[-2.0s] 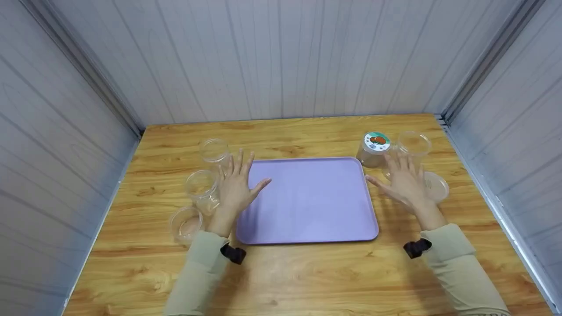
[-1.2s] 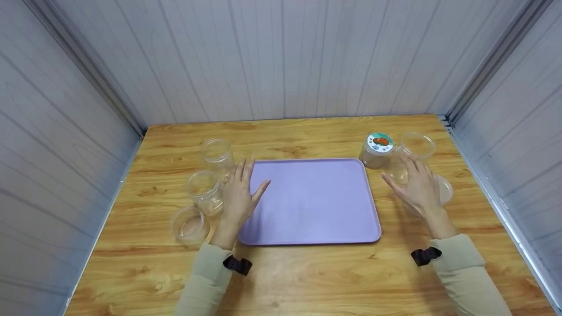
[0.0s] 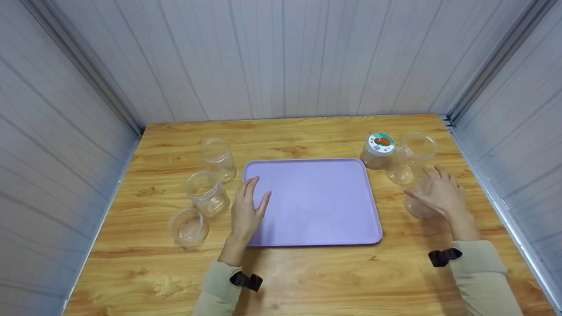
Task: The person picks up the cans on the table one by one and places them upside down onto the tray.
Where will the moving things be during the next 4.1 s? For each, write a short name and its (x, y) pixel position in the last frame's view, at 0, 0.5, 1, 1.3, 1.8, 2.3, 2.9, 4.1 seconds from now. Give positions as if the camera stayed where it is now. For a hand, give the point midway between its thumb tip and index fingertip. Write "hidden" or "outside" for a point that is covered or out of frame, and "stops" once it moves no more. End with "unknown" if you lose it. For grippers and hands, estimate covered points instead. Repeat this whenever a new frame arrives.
frosted plastic jar with clear lid: (427, 196) (427, 196) (427, 197) (427, 198) (424, 200) (417, 198) (403, 194) (370, 195)
left hand: (261, 183) (260, 189) (264, 190) (264, 190) (266, 191) (268, 191) (270, 191) (291, 192)

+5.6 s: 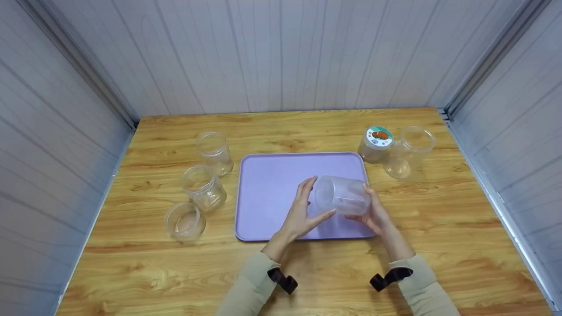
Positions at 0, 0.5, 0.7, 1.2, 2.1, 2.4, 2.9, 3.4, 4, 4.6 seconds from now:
frosted plastic jar with clear lid: (342, 196) (340, 198) (339, 198) (337, 198) (334, 197) (327, 195) (314, 195) (305, 194) (291, 189) (280, 185)
left hand: (322, 191) (327, 191) (327, 190) (326, 188) (326, 187) (321, 184) (311, 183) (302, 182) (290, 178) (283, 173)
right hand: (356, 185) (352, 187) (351, 187) (348, 188) (348, 189) (348, 187) (352, 184) (363, 174) (384, 160) (402, 151)

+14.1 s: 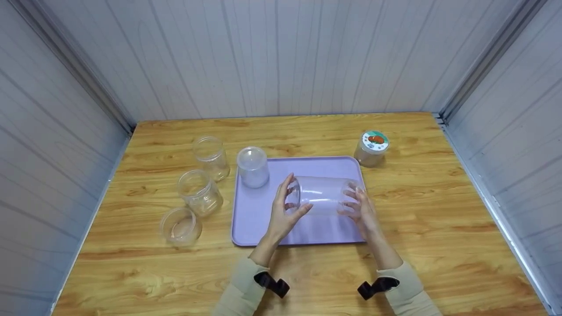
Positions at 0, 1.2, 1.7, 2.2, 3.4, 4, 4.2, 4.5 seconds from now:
tall clear plastic jar: (325, 196) (319, 191) (312, 185) (308, 180) (298, 168) (297, 164) stops
left hand: (298, 186) (299, 182) (298, 173) (299, 165) (298, 149) (299, 147) stops
right hand: (349, 185) (346, 184) (352, 177) (359, 164) (373, 142) (372, 139) stops

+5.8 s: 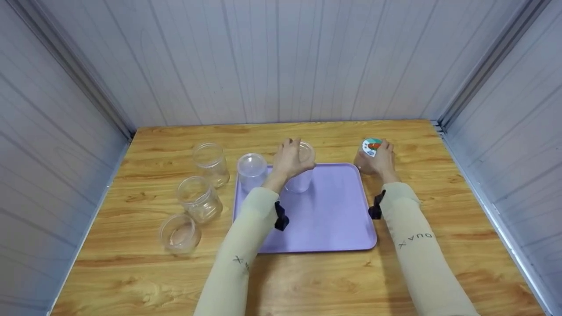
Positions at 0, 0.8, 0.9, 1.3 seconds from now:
right hand: (370, 144) (375, 149) (377, 149) (382, 145)

